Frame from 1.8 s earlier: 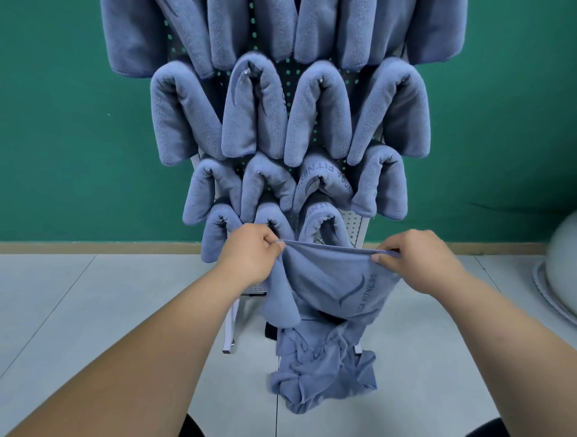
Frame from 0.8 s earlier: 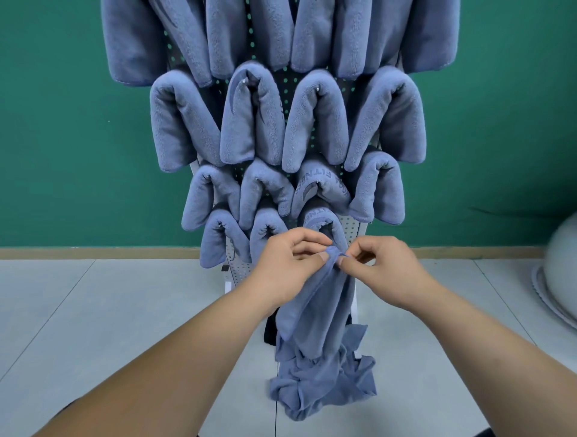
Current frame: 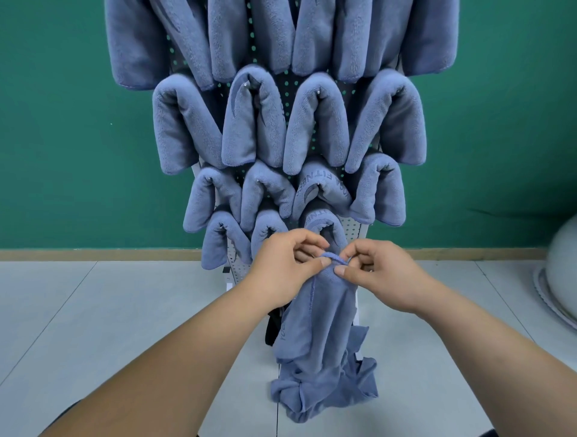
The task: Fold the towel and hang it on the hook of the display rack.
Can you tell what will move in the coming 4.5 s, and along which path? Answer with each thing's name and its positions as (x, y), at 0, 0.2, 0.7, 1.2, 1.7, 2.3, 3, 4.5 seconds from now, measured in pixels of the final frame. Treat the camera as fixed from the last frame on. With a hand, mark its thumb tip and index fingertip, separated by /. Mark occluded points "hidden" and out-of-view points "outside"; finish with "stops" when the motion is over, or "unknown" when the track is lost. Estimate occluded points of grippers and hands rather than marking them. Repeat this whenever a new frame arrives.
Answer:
blue-gray towel: (320, 311) (324, 310) (314, 293) (317, 265) (328, 293) (347, 266) (342, 301) (331, 285)
left hand: (326, 261)/(325, 248) (327, 264)/(331, 263) (268, 227)/(267, 227) (251, 223)/(248, 225) (251, 224)/(252, 227) (257, 205)/(264, 213) (335, 260)/(335, 261) (305, 260)/(303, 255)
right hand: (337, 270)/(344, 268) (335, 273)/(340, 271) (370, 267)/(378, 269) (399, 249)/(404, 248) (409, 245)/(415, 246) (433, 212)/(426, 218) (348, 258)/(345, 257) (372, 271)/(370, 270)

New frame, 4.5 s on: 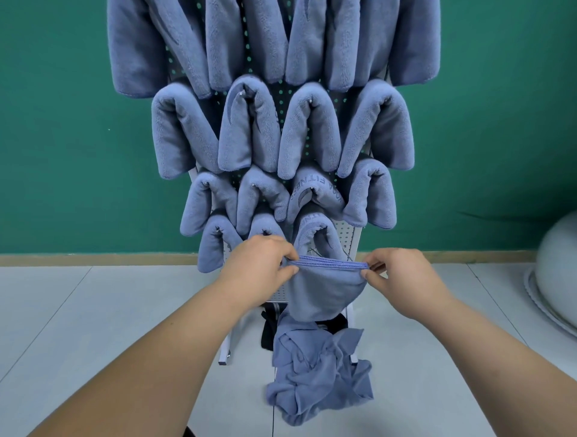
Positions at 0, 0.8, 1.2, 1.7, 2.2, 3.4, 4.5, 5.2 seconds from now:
blue-gray towel: (325, 287) (324, 301) (319, 334) (321, 283) (313, 267) (350, 273) (352, 280) (373, 274)
left hand: (299, 262)/(298, 257) (295, 282)/(303, 263) (327, 266)/(330, 263) (306, 238)/(313, 231) (255, 214)/(260, 214) (294, 263)/(295, 245) (295, 261)/(286, 266) (365, 281)/(364, 261)
right hand: (365, 272)/(362, 272) (334, 282)/(341, 279) (331, 287)/(334, 274) (362, 303)/(368, 300) (382, 293)/(383, 292) (405, 280)/(405, 255) (405, 268)/(414, 271) (386, 279)/(370, 264)

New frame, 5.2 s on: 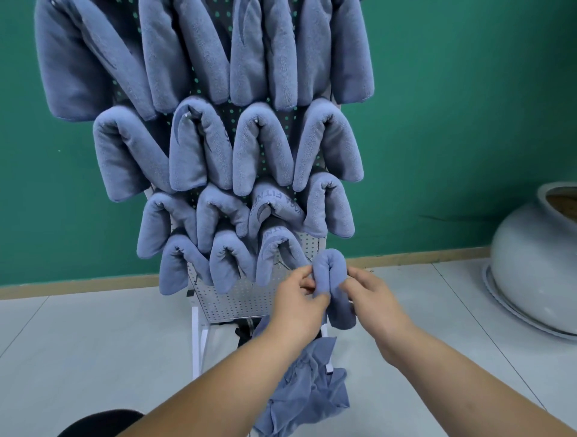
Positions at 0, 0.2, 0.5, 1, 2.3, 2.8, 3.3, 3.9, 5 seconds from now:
blue-gray towel: (334, 284) (339, 266) (337, 251) (330, 229) (325, 234) (319, 241) stops
blue-gray towel: (311, 392) (311, 392) (311, 392) (311, 392) (311, 392) (311, 392) (285, 383) (278, 376) outside
left hand: (325, 291)/(323, 272) (338, 280)/(333, 255) (326, 263)/(312, 213) (316, 250)/(289, 210) (310, 240)/(314, 231) (307, 319)/(301, 297) (273, 433)/(272, 395) (263, 395)/(270, 392) (235, 285)/(237, 285)
right hand: (345, 288)/(329, 274) (344, 269)/(343, 264) (352, 254)/(351, 253) (345, 235)/(341, 225) (338, 235)/(337, 239) (334, 303)/(347, 280) (308, 407)/(308, 379) (302, 412)/(301, 389) (272, 280)/(268, 289)

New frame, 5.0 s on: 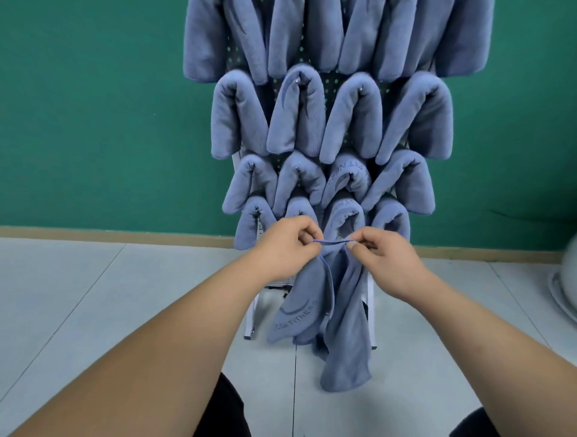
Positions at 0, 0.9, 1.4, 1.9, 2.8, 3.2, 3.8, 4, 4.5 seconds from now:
blue-gray towel: (332, 311) (349, 271) (352, 291) (337, 282) (337, 290) (335, 259) (347, 294) (340, 297) (339, 292)
left hand: (315, 245)/(318, 244) (282, 240)/(279, 242) (341, 245)/(345, 240) (286, 228)/(281, 233) (304, 232)/(298, 238) (276, 232)/(272, 237) (327, 243)/(329, 230) (336, 246)/(339, 233) (346, 247)/(345, 232)
right hand: (350, 244)/(348, 251) (390, 229)/(395, 242) (348, 241)/(350, 249) (379, 254)/(385, 259) (372, 254)/(378, 256) (391, 246)/(393, 244) (356, 255)/(355, 251) (350, 249)/(356, 249) (346, 250)/(359, 250)

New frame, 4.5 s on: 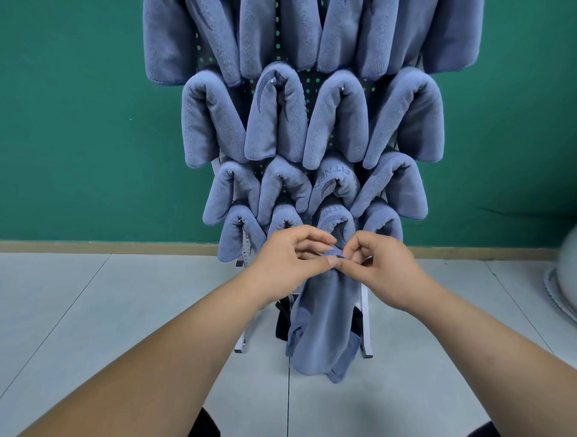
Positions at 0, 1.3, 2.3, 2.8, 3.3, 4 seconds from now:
blue-gray towel: (325, 315) (315, 291) (312, 268) (331, 256) (340, 287) (325, 302)
left hand: (333, 260)/(332, 243) (256, 221)/(259, 221) (219, 218)/(218, 220) (234, 213)/(241, 222) (258, 223)/(260, 233) (328, 259)/(328, 258)
right hand: (333, 263)/(347, 262) (382, 271)/(390, 272) (399, 249)/(402, 235) (432, 212)/(426, 223) (414, 218)/(410, 227) (340, 256)/(340, 253)

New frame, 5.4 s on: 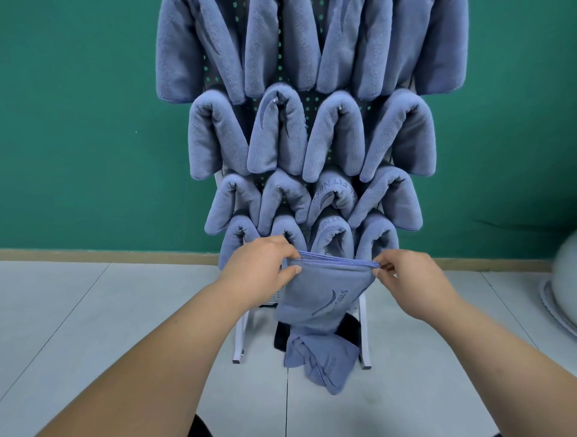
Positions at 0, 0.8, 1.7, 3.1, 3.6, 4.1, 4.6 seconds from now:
blue-gray towel: (323, 290) (326, 320) (321, 294) (334, 280) (334, 266) (331, 270) (312, 291)
left hand: (302, 263)/(298, 256) (271, 279)/(273, 271) (301, 235)/(307, 230) (260, 245)/(257, 231) (270, 252)/(267, 254) (261, 248)/(246, 260) (295, 279)/(284, 277)
right hand: (375, 269)/(375, 272) (346, 279)/(349, 277) (341, 306)/(347, 295) (400, 255)/(399, 246) (403, 261)/(397, 254) (390, 257)/(399, 254) (327, 282)/(335, 271)

